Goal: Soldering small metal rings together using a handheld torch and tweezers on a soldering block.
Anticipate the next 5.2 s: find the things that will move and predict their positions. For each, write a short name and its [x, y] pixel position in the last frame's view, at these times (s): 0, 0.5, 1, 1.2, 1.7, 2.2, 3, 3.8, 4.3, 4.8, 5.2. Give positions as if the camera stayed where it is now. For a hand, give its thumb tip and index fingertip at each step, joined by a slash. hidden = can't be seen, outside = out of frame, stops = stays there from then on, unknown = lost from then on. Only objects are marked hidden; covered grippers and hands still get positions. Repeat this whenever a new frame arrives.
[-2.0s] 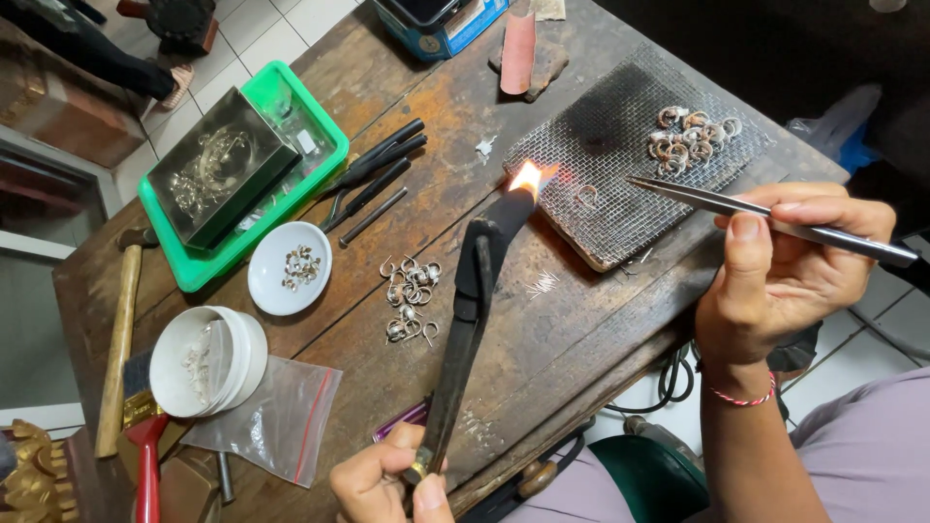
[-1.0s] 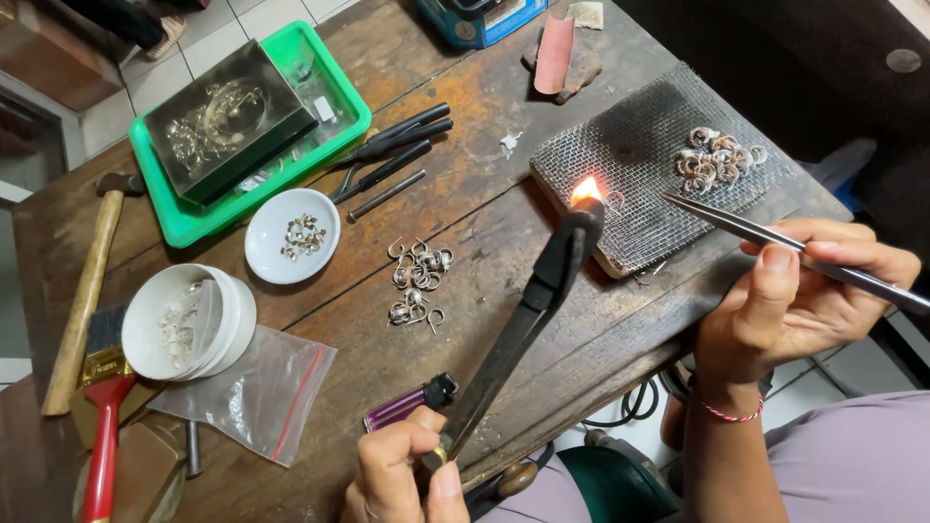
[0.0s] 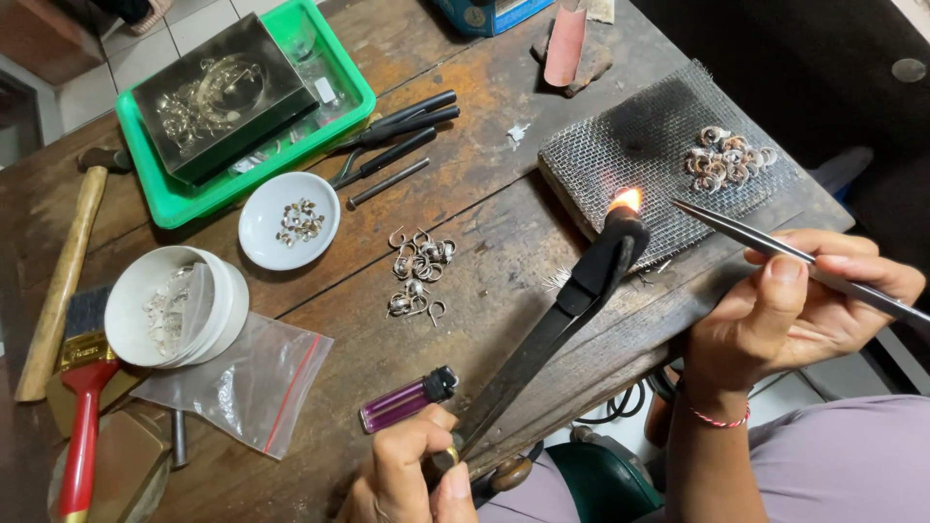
black handheld gas torch: [546, 337] [539, 332] [514, 326] [538, 328] [505, 319] [526, 319] [537, 327] [539, 325] [494, 315] [485, 314] [535, 331]
long steel tweezers: [804, 261] [778, 271] [770, 268] stops
left hand: [461, 469]/[440, 438] [458, 461]/[434, 435] [429, 465]/[408, 448] [444, 460]/[429, 444] [432, 460]/[412, 441] [444, 458]/[426, 435] [444, 459]/[432, 439] [443, 457]/[431, 437] [431, 457]/[405, 445] [426, 459]/[397, 441] [428, 468]/[428, 446]
right hand: [796, 255]/[829, 266] [756, 260]/[797, 274] [751, 258]/[790, 273] [745, 255]/[787, 275] stops

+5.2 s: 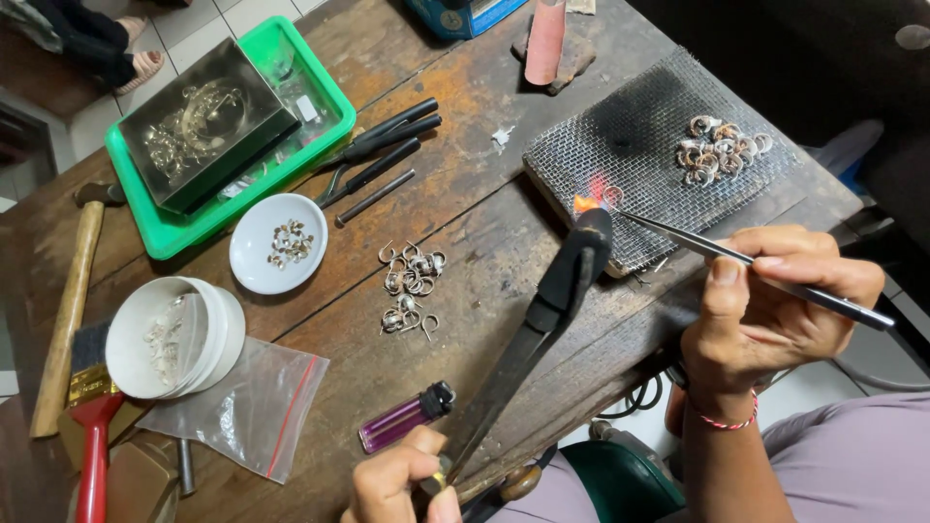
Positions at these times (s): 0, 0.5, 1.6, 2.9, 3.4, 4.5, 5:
black handheld gas torch: [529, 340] [526, 338] [526, 337] [452, 319] [474, 323] [516, 317] [467, 257]
long steel tweezers: [759, 266] [756, 265] [757, 265] [713, 308] [656, 325] [766, 310] [811, 229]
left hand: [428, 486]/[424, 465] [440, 481]/[426, 458] [442, 479]/[425, 461] [395, 507]/[373, 501] [391, 519]/[369, 492] [445, 478]/[417, 425] [389, 425]/[369, 375]
right hand: [736, 254]/[778, 269] [734, 252]/[777, 269] [735, 253]/[779, 270] [692, 300]/[743, 312] [629, 314]/[656, 324] [756, 309]/[795, 323] [789, 225]/[837, 234]

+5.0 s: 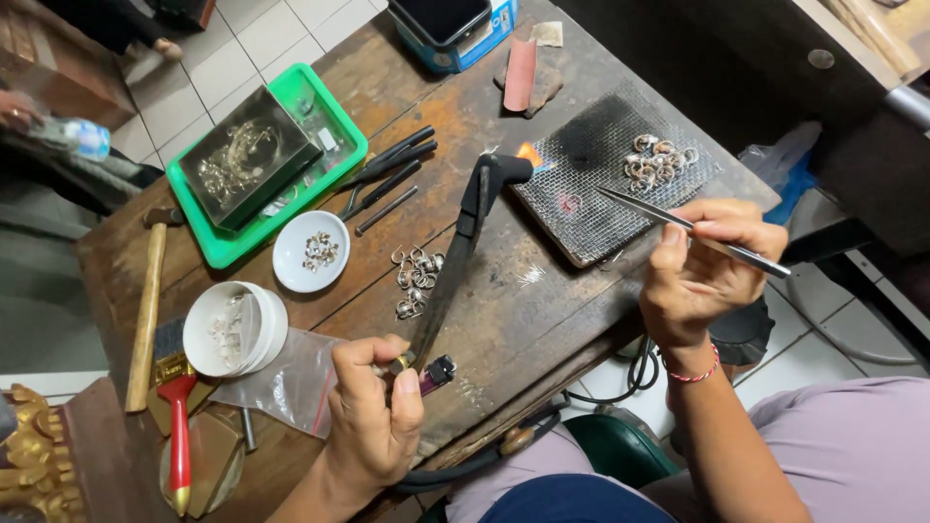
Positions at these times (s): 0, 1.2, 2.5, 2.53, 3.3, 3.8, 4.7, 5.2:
black handheld gas torch: [458, 259] [479, 294] [474, 291] [474, 291] [479, 295] [481, 293] [485, 256] [470, 247]
long steel tweezers: [693, 230] [654, 237] [642, 236] [642, 236] [710, 176] [727, 210] [781, 192] [665, 272]
small silver ring: [571, 203] [571, 203] [571, 203] [571, 203] [619, 142] [628, 151] hidden hidden
left hand: [406, 381]/[389, 348] [423, 408]/[407, 381] [417, 408]/[403, 382] [418, 407]/[402, 382] [427, 404]/[406, 386] [427, 410]/[411, 383] [435, 379]/[411, 342] [415, 385]/[390, 359]
right hand: [680, 227]/[708, 233] [639, 228]/[668, 239] [628, 227]/[653, 240] [628, 227]/[653, 240] [701, 171]/[712, 179] [719, 208]/[750, 214] [779, 198]/[808, 195] [657, 272]/[683, 277]

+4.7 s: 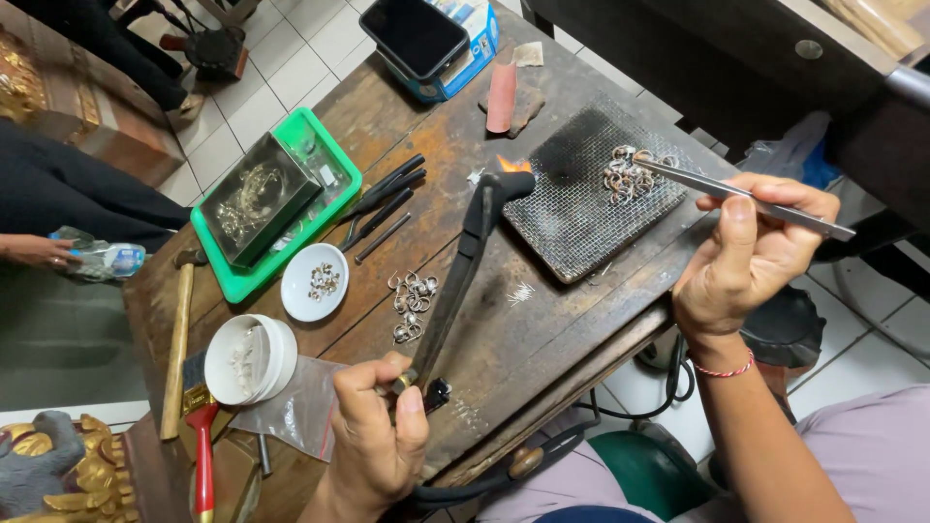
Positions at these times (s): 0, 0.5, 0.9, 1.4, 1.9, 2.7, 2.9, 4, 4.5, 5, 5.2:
black handheld gas torch: [458, 279] [435, 273] [418, 281] [430, 288] [473, 308] [457, 310] [480, 316] [464, 313] [442, 309] [436, 310] [467, 315]
long steel tweezers: [744, 196] [623, 286] [458, 351] [476, 357] [619, 207] [662, 229] [646, 235] [631, 246] [670, 223] [657, 242] [661, 241]
small silver ring: [422, 332] [422, 332] [422, 332] [437, 336] [473, 293] [541, 211] stops
left hand: [412, 402]/[390, 366] [389, 408]/[367, 384] [373, 412]/[358, 397] [376, 419]/[362, 398] [414, 427]/[393, 395] [407, 420]/[388, 406] [421, 423]/[403, 407] [406, 420]/[396, 414] [385, 419]/[374, 411] [389, 417]/[375, 406] [403, 417]/[395, 413]
right hand: [743, 202]/[772, 198] [612, 288]/[643, 291] [448, 356]/[456, 344] [465, 365]/[470, 352] [597, 205]/[620, 203] [646, 226]/[680, 228] [631, 234]/[661, 236] [613, 243]/[638, 246] [659, 220]/[691, 225] [643, 236]/[669, 243] [645, 232]/[677, 244]

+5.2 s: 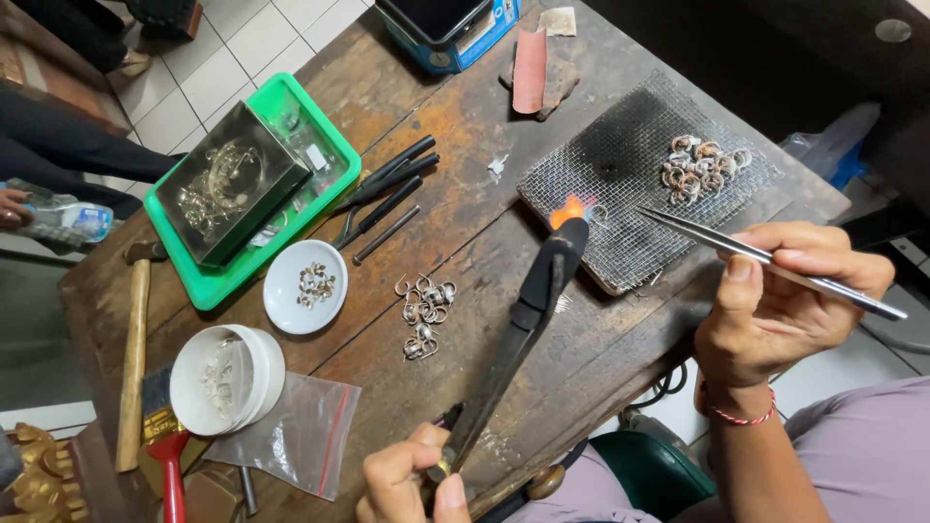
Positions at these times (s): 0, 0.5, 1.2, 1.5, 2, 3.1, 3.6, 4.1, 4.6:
black handheld gas torch: [516, 340] [508, 336] [497, 334] [526, 339] [510, 338] [536, 347] [518, 345] [523, 339] [483, 334]
long steel tweezers: [770, 260] [749, 262] [735, 275] [729, 274] [730, 274] [751, 277] [750, 277] [744, 280] [735, 281]
left hand: [448, 473]/[430, 460] [442, 477]/[422, 458] [446, 471]/[422, 449] [458, 469]/[437, 447] [444, 479]/[425, 461] [464, 473]/[448, 464] [447, 484]/[427, 466] [457, 470]/[438, 460] [435, 478]/[411, 459]
right hand: [748, 248]/[791, 265] [731, 255]/[759, 259] [715, 269]/[747, 277] [712, 265]/[747, 275] [709, 267]/[741, 274] [731, 267]/[770, 277] [730, 265]/[765, 279] [722, 268]/[758, 282] [712, 270]/[747, 284]

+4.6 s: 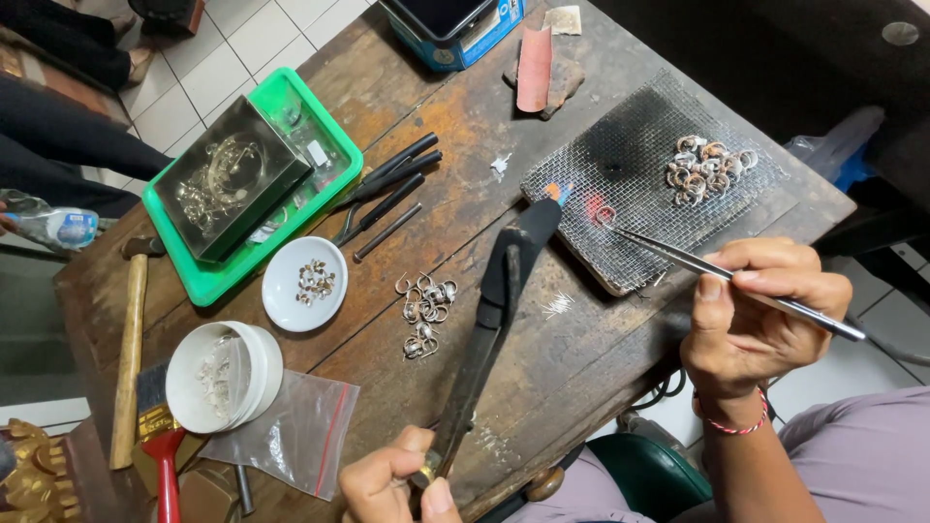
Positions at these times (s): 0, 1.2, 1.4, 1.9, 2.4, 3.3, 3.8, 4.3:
black handheld gas torch: [484, 334] [496, 337] [519, 343] [514, 340] [478, 337] [519, 338] [530, 350] [518, 346]
left hand: [435, 480]/[410, 461] [441, 475]/[420, 461] [453, 475]/[435, 468] [448, 476]/[432, 469] [434, 477]/[406, 461] [459, 469]/[437, 451] [451, 481]/[442, 477] [451, 483]/[431, 472]

